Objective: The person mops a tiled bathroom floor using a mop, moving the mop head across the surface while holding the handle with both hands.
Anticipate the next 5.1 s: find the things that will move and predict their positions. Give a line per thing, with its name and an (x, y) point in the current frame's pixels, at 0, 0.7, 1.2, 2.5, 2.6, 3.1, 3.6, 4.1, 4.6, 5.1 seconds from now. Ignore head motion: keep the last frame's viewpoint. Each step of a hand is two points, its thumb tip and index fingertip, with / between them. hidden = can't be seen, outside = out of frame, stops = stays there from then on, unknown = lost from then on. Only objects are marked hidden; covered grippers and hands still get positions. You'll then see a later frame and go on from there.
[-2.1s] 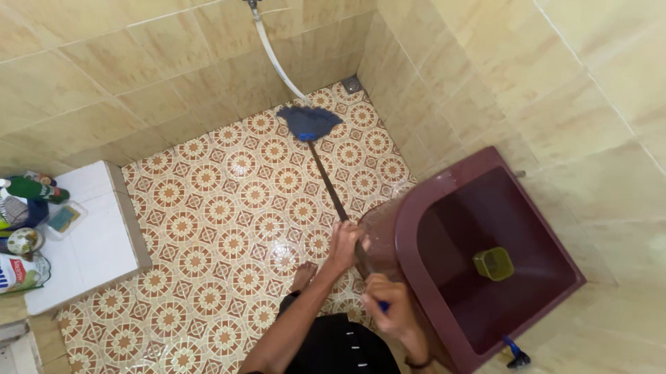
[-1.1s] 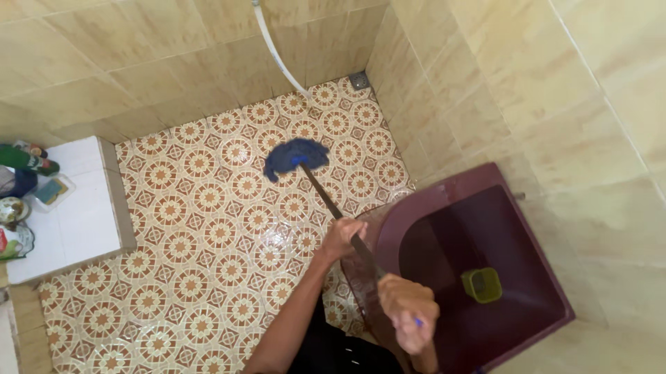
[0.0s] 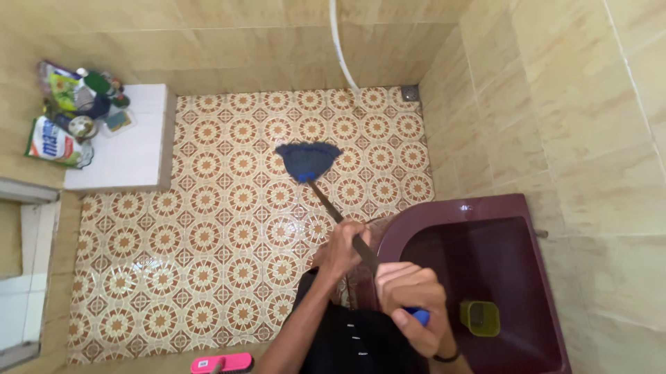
blue string mop with dark handle: (328, 205) (284, 152) (262, 106) (201, 157) (193, 140) (147, 113) (106, 156) (70, 137) (52, 97) outside
left hand: (365, 231)/(361, 243) (324, 189)/(317, 196) (296, 163)/(290, 165) (255, 198)/(248, 207) (243, 187)/(238, 194) (215, 157)/(200, 162) (188, 194)/(177, 207) (167, 169)/(163, 178) (149, 145)/(146, 151) (94, 217)/(83, 214)
right hand: (391, 317)/(401, 320) (298, 233)/(313, 237) (257, 189)/(258, 195) (210, 257)/(221, 270) (195, 240)/(204, 250) (133, 183)/(140, 193) (19, 249)/(13, 233) outside/(40, 146) outside outside

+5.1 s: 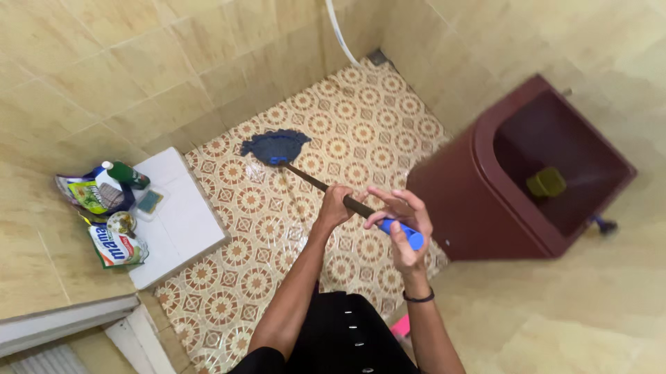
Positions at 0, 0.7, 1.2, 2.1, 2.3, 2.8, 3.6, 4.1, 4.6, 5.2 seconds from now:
blue string mop with dark handle: (309, 180) (277, 221) (248, 166) (250, 265) (228, 254) (153, 211) (119, 337) (74, 316) (89, 226) (154, 212)
left hand: (365, 196)/(346, 205) (331, 250)/(324, 263) (293, 211)/(286, 208) (324, 268)/(315, 287) (297, 268)/(290, 280) (217, 237)/(209, 241) (233, 348)/(213, 366) (174, 344)/(160, 349) (151, 259)/(146, 254) (219, 261)/(199, 267)
right hand: (393, 224)/(396, 191) (339, 317)/(329, 310) (281, 242)/(274, 233) (345, 361)/(370, 367) (293, 364)/(318, 367) (178, 295)/(186, 306) outside outside (42, 348)/(44, 366) (44, 318)/(48, 351)

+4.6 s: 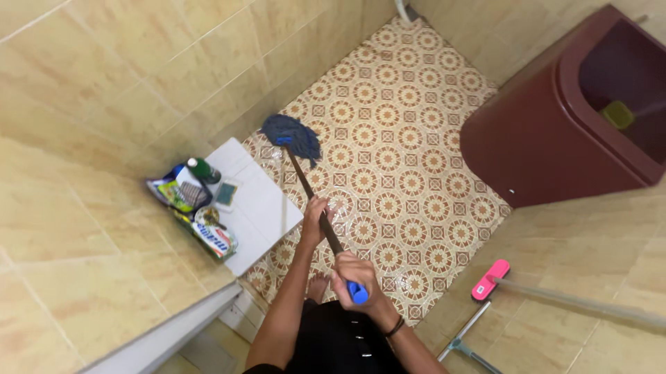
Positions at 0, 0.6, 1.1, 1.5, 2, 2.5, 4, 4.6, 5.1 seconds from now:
blue string mop with dark handle: (303, 179) (392, 149) (408, 36) outside outside outside outside outside outside
left hand: (334, 208)/(329, 204) (418, 195)/(400, 204) (411, 96)/(402, 97) (410, 49)/(418, 30) (416, 41)/(424, 19) (419, 29)/(411, 27) (437, 21)/(423, 18) (458, 34)/(445, 28) (482, 19)/(477, 13)
right hand: (338, 274)/(348, 286) (436, 222)/(458, 244) (401, 75)/(414, 86) (407, 13)/(411, 21) (418, 7)/(421, 17) outside outside outside outside

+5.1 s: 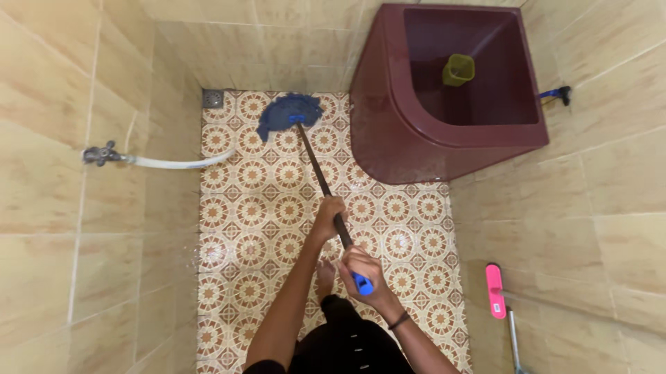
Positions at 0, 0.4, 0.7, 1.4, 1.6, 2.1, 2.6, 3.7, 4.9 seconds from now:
blue string mop with dark handle: (314, 164) (339, 182) (381, 252) (402, 272) (386, 212) (350, 125) (330, 125) (302, 361) (285, 180)
left hand: (347, 215)/(339, 218) (375, 230)/(365, 232) (425, 288)/(415, 293) (432, 306)/(420, 315) (415, 260)/(404, 263) (375, 182)/(370, 181) (349, 183)/(344, 182) outside (302, 238)/(308, 219)
right hand: (339, 262)/(347, 275) (379, 280)/(388, 299) outside outside (432, 323)/(446, 346) (378, 209)/(385, 223) (338, 212)/(345, 227) outside (286, 287)/(292, 300)

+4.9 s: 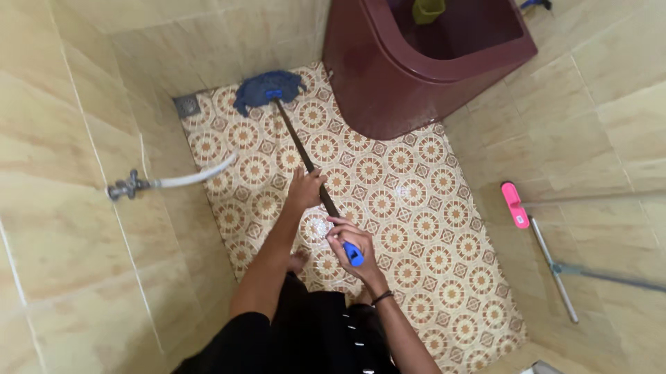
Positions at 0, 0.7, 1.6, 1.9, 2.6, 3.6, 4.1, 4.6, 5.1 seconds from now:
blue string mop with dark handle: (297, 141) (439, 277) (351, 171) (359, 184) (519, 350) (342, 256) (406, 306) outside outside
left hand: (323, 197)/(325, 178) (471, 268)/(460, 281) (387, 203)/(388, 204) (398, 216)/(398, 220) (534, 314)/(536, 325) (390, 263)/(380, 266) (452, 294)/(447, 302) outside (493, 353)/(492, 366)
right hand: (332, 238)/(341, 249) outside (429, 253)/(437, 268) (447, 266)/(452, 279) outside (404, 337)/(429, 339) outside outside outside

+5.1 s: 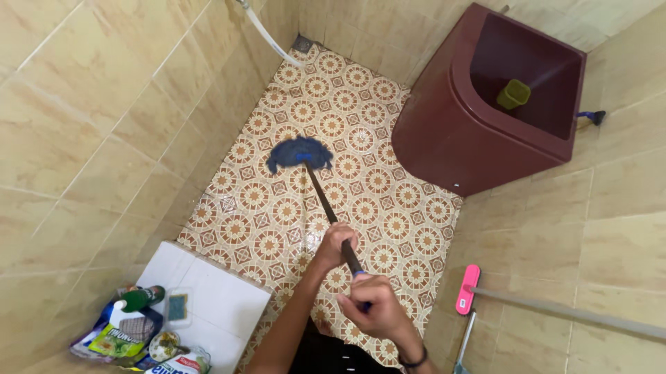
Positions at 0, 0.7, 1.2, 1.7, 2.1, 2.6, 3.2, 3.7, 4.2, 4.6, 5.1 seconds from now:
blue string mop with dark handle: (322, 196) (308, 203) (348, 346) outside (298, 284) (288, 271) outside outside (372, 230) (365, 255) outside
left hand: (357, 240)/(349, 248) (336, 262)/(333, 262) outside outside (327, 315)/(321, 322) (327, 315)/(323, 306) outside outside (369, 286)/(370, 277) (374, 323)/(360, 316) outside
right hand: (338, 295)/(367, 311) (318, 314)/(336, 334) outside outside outside outside outside outside (345, 339)/(350, 354) outside outside

